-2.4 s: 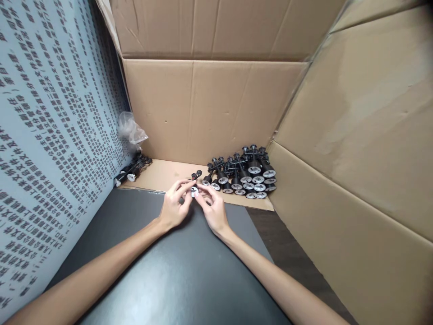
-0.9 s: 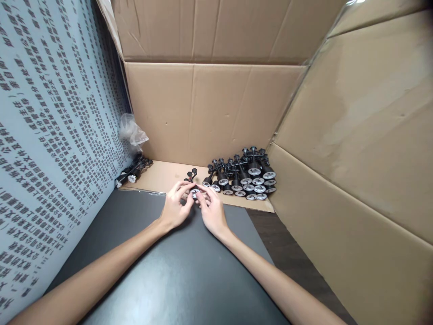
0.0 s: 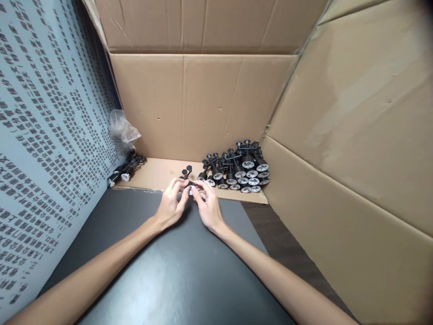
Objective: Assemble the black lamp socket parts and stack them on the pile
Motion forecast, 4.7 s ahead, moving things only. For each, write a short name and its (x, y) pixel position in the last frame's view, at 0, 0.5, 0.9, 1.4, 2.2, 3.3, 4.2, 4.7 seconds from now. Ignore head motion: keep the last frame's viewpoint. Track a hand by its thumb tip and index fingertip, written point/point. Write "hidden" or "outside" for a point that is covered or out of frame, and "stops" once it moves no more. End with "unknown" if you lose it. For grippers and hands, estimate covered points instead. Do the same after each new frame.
left hand: (188, 190)/(190, 187) (188, 189)/(191, 185) (189, 190)/(192, 185) (188, 189)/(191, 185) (189, 190)/(194, 182) (189, 190)/(196, 180) (190, 188)/(191, 184) (192, 191)/(194, 184)

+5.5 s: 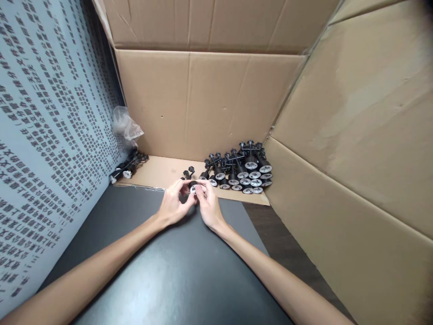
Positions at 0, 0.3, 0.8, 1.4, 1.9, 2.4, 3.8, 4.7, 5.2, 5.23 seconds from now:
right hand: (196, 185)/(194, 185) (196, 184)/(192, 181) (195, 186)/(194, 185) (193, 187)/(191, 179) (192, 187)/(191, 181) (193, 186)/(191, 182) (193, 187)/(192, 175) stops

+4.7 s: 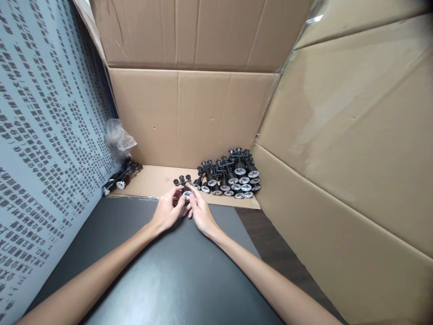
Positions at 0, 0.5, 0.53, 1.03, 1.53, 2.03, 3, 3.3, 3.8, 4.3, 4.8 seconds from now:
black three-socket candelabra-shaped lamp part: (185, 189) (186, 190) (186, 190) (186, 186) (185, 186) (185, 190) (211, 167) (217, 164) (211, 172) (208, 175) (208, 175)
left hand: (185, 196)/(186, 189) (185, 196)/(186, 190) (185, 196)/(186, 190) (188, 198)/(190, 185) (185, 195)/(188, 183) (187, 197)/(190, 186) (209, 172)/(210, 162) (216, 170)/(219, 161) (215, 178)/(218, 172) (173, 164)/(173, 157) (123, 179)/(128, 177)

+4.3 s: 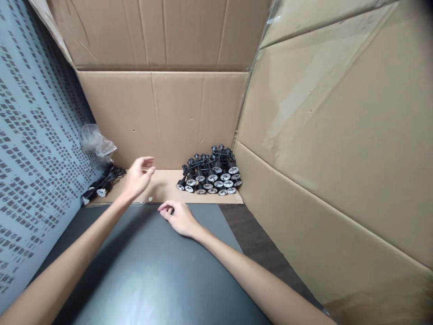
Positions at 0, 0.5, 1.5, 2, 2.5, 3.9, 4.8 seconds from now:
black three-socket candelabra-shaped lamp part: (96, 186) (98, 186) (98, 187) (101, 185) (100, 184) (158, 191) (161, 193)
left hand: (152, 168)/(153, 161) (103, 188)/(108, 185) (105, 188)/(105, 181) (96, 190)/(103, 179) (99, 195)/(101, 184) (153, 194)/(159, 190) (165, 205)/(164, 189)
right hand: (162, 212)/(157, 212) (161, 213)/(158, 215) (160, 214)/(158, 216) (160, 214)/(158, 216) (160, 214)/(157, 215) (161, 205)/(167, 202) (163, 204)/(166, 203)

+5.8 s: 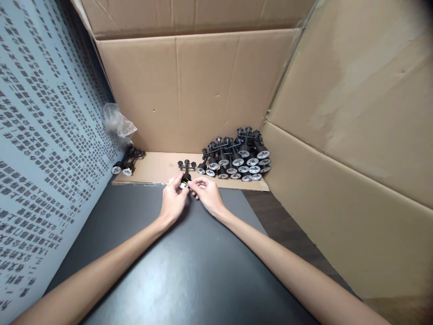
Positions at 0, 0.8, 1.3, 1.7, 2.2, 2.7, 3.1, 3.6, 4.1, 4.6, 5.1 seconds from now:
left hand: (187, 187)/(188, 172) (189, 191)/(191, 172) (193, 195)/(196, 174) (193, 193)/(194, 173) (189, 191)/(191, 171) (189, 182)/(187, 170) (185, 180)/(189, 171) (182, 178)/(187, 172) (183, 179)/(186, 173) (187, 178)/(188, 173) (187, 179)/(188, 175)
right hand: (188, 181)/(192, 186) (193, 179)/(192, 172) (197, 180)/(196, 177) (195, 180)/(195, 176) (195, 185)/(191, 173) (189, 188)/(190, 170) (189, 184)/(192, 171) (189, 182)/(195, 181) (189, 180)/(193, 185) stops

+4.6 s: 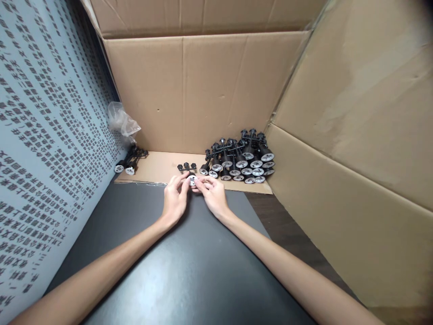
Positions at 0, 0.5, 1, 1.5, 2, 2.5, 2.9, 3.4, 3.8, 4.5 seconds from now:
right hand: (194, 180)/(197, 184) (193, 181)/(197, 185) (193, 181)/(197, 184) (193, 181)/(199, 184) (194, 179)/(194, 174) (194, 179)/(194, 175) (194, 179)/(194, 175) (195, 179)/(193, 174) stops

